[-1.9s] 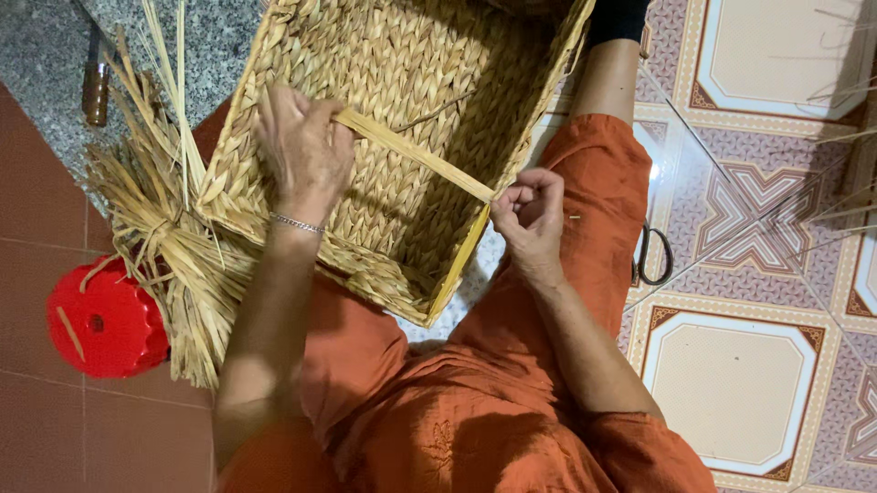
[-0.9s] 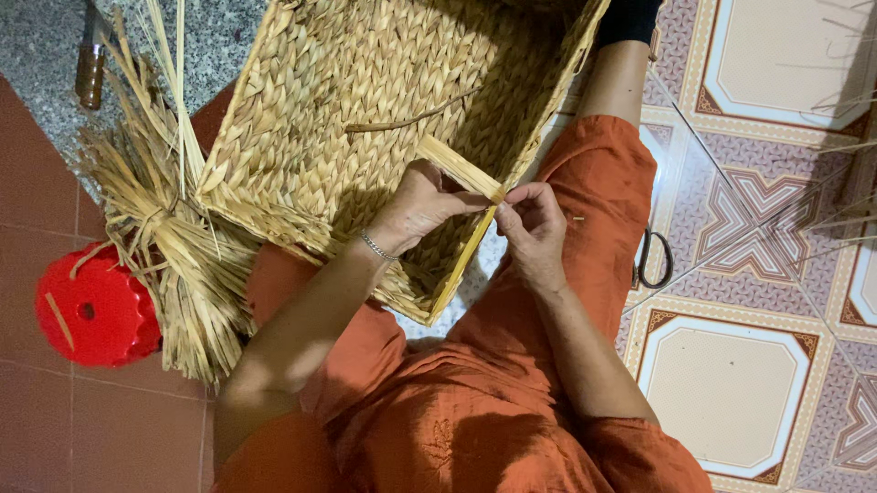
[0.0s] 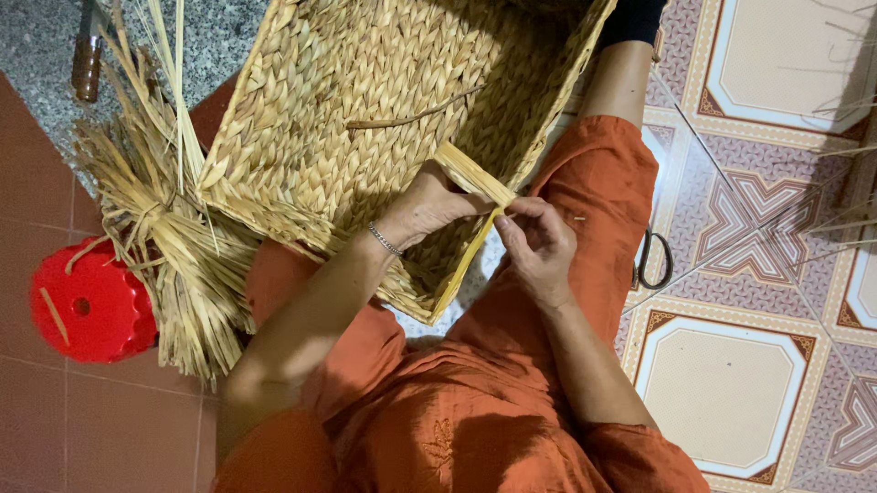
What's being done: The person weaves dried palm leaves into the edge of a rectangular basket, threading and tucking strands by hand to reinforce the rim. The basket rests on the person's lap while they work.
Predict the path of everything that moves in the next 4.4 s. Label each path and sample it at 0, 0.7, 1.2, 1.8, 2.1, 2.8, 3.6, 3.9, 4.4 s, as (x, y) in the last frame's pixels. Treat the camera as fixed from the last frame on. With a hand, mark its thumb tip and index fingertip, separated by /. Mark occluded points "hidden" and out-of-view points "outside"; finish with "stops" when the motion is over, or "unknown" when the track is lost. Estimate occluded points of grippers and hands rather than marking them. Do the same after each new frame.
dried palm leaf strip: (466, 167) (548, 258) (526, 233) (510, 235) (515, 246) (380, 153) (413, 169) (403, 168) (443, 172)
left hand: (492, 205)/(493, 188) (497, 214)/(501, 193) (512, 220)/(503, 194) (496, 213)/(494, 182) (496, 232)/(509, 186) (425, 166)/(442, 168) (373, 142)/(333, 77) (363, 156)/(357, 137) (446, 188)/(458, 189)
right hand: (502, 221)/(510, 209) (606, 304)/(603, 301) (548, 247)/(545, 220) (511, 246)/(521, 260) (515, 269)/(526, 280) (494, 197)/(499, 192) (496, 211)/(505, 209) (495, 213)/(503, 211) (497, 218)/(506, 210)

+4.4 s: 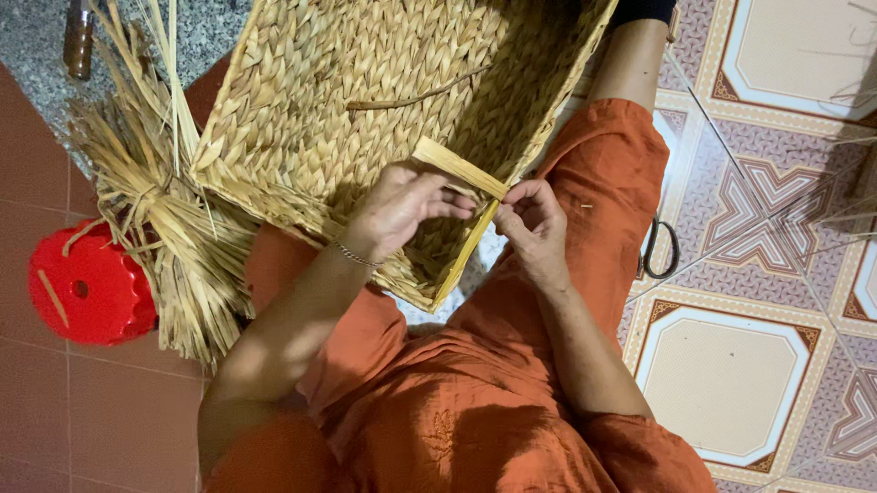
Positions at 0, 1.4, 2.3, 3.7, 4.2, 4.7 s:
dried palm leaf strip: (445, 160) (476, 188) (511, 226) (400, 159) (415, 218) (526, 326)
left hand: (448, 177)/(460, 179) (490, 212)/(491, 195) (498, 222)/(508, 194) (468, 188)/(478, 201) (489, 239)/(490, 228) (508, 247)/(506, 233)
right hand: (500, 209)/(510, 200) (526, 228)/(529, 227) (510, 230)/(507, 239) (501, 196)/(499, 191) (506, 206)/(493, 180) (491, 212)/(498, 193)

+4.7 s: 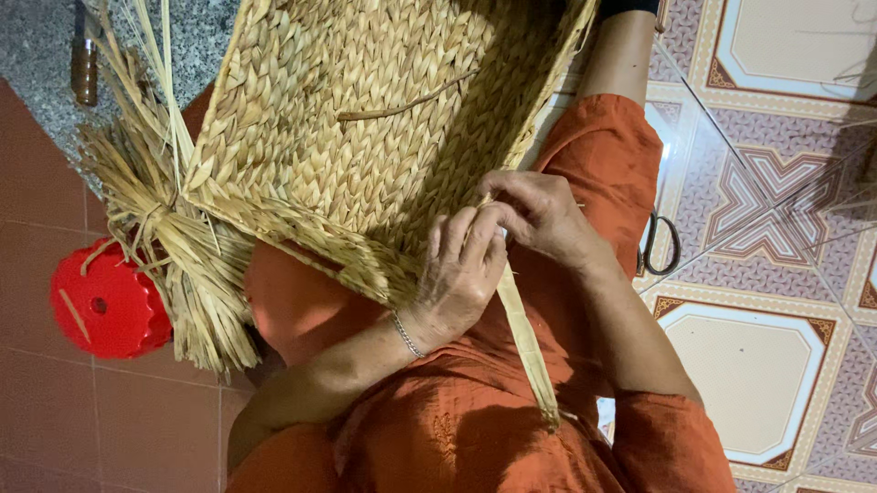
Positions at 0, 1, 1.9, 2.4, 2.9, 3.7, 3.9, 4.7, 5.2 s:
dried palm leaf strip: (521, 322) (426, 162) (442, 169) (462, 172) (460, 173) (491, 221) (489, 223) (447, 267) (406, 164)
left hand: (500, 244)/(497, 229) (417, 139)/(398, 80) (456, 190)/(457, 175) (471, 205)/(471, 188) (476, 207)/(477, 187) (493, 230)/(481, 194) (477, 222)/(473, 184) (471, 214)/(466, 214) (406, 154)/(354, 99)
right hand: (481, 210)/(487, 190) (502, 203)/(509, 164) (487, 204)/(498, 197) (486, 210)/(492, 201) (489, 219)/(492, 215) (507, 233)/(504, 216) (492, 233)/(497, 245) (497, 231)/(488, 238) (480, 198)/(484, 189)

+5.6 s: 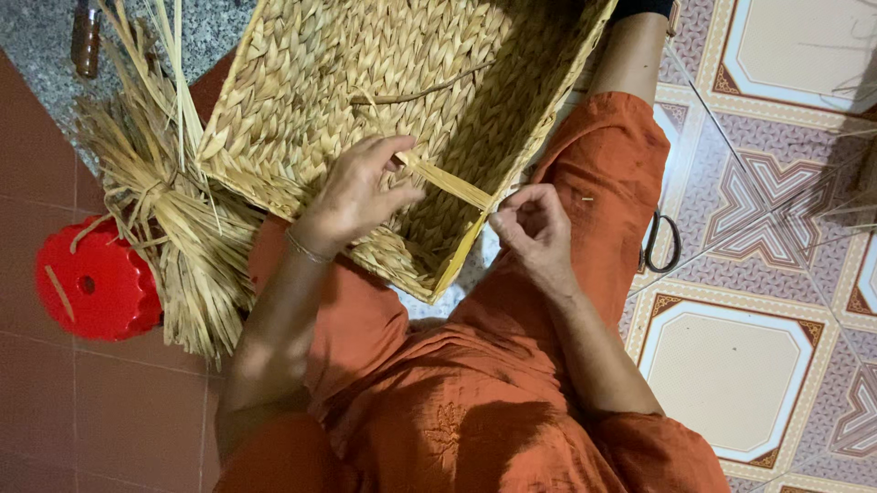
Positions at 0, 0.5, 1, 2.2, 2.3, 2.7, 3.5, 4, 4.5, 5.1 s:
dried palm leaf strip: (432, 174) (439, 168) (452, 184) (513, 247) (516, 254) (496, 234) (508, 298) (416, 176) (443, 191) (445, 193)
left hand: (416, 176)/(413, 138) (424, 166)/(436, 179) (465, 207)/(464, 189) (475, 212)/(483, 194) (474, 215)/(484, 194) (485, 236)/(492, 197) (483, 235)/(488, 210) (468, 203)/(471, 198) (433, 176)/(390, 99) (418, 181)/(417, 165)
right hand: (497, 215)/(513, 202) (488, 219)/(501, 212) (488, 221)/(499, 216) (546, 277)/(549, 274) (546, 286)/(547, 278) (500, 241)/(499, 250) (505, 271)/(506, 285) (491, 214)/(484, 191) (488, 229)/(505, 182) (480, 232)/(497, 221)

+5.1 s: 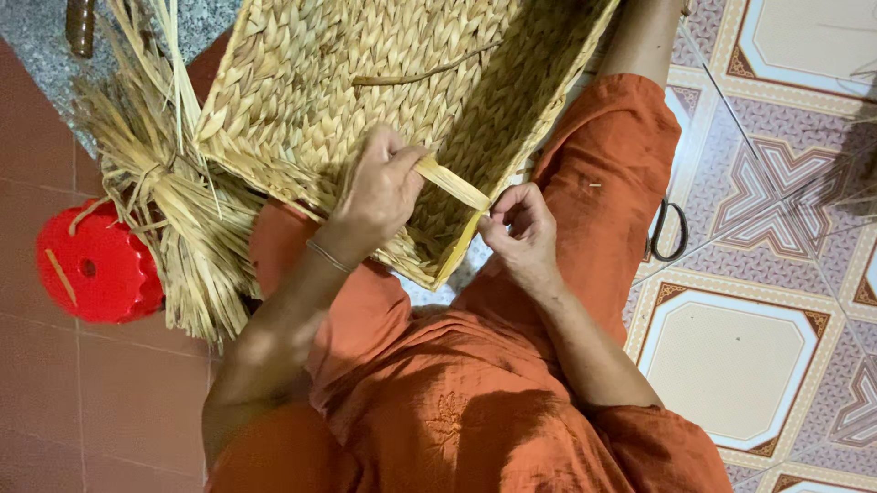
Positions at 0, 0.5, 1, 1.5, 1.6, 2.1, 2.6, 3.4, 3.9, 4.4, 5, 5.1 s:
dried palm leaf strip: (447, 179) (453, 190) (460, 191) (462, 188) (464, 186) (469, 193) (507, 241) (492, 238) (462, 266) (420, 194) (450, 202) (450, 199)
left hand: (418, 166)/(418, 150) (459, 205)/(463, 187) (471, 215)/(470, 195) (481, 207)/(480, 194) (483, 209)/(480, 195) (478, 215)/(484, 188) (476, 219)/(487, 203) (480, 240)/(471, 233) (488, 230)/(473, 216) (417, 191)/(368, 134) (411, 179)/(427, 174) (410, 188)/(425, 181)
right hand: (481, 220)/(499, 209) (483, 220)/(499, 211) (486, 222)/(493, 213) (484, 227)/(490, 212) (483, 227)/(490, 212) (484, 225)/(490, 216) (533, 266)/(535, 266) (488, 253)/(503, 274) (461, 287)/(478, 299) (481, 206)/(482, 202) (481, 229)/(497, 210) (480, 228)/(496, 213)

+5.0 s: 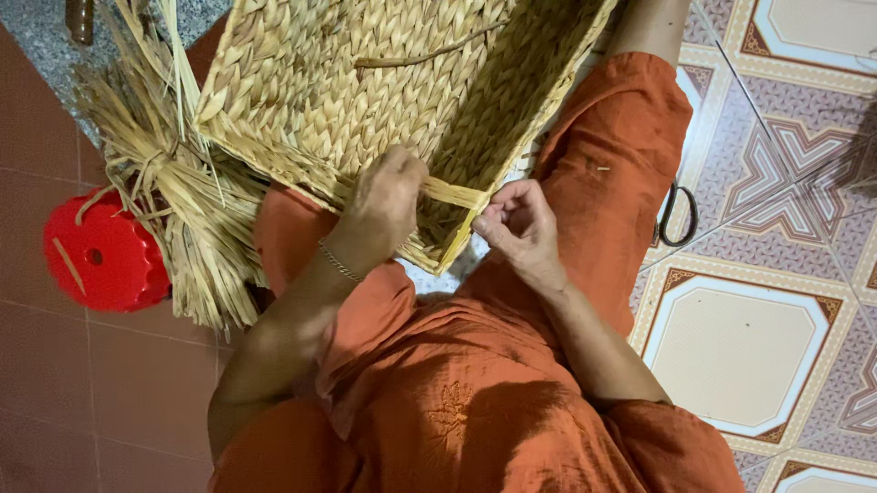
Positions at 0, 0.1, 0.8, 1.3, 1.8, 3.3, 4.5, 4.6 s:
dried palm leaf strip: (448, 193) (448, 191) (456, 199) (464, 198) (465, 201) (482, 235) (436, 209) (452, 209)
left hand: (408, 170)/(424, 165) (407, 179)/(423, 173) (461, 218)/(461, 193) (471, 213)/(470, 196) (477, 216)/(472, 187) (470, 233)/(464, 218) (424, 211)/(417, 175) (431, 210)/(434, 178)
right hand: (480, 220)/(496, 201) (480, 220)/(496, 204) (475, 222)/(483, 212) (478, 225)/(481, 211) (479, 226)/(482, 216) (476, 252)/(488, 265) (469, 208)/(469, 202) (471, 208)/(470, 189)

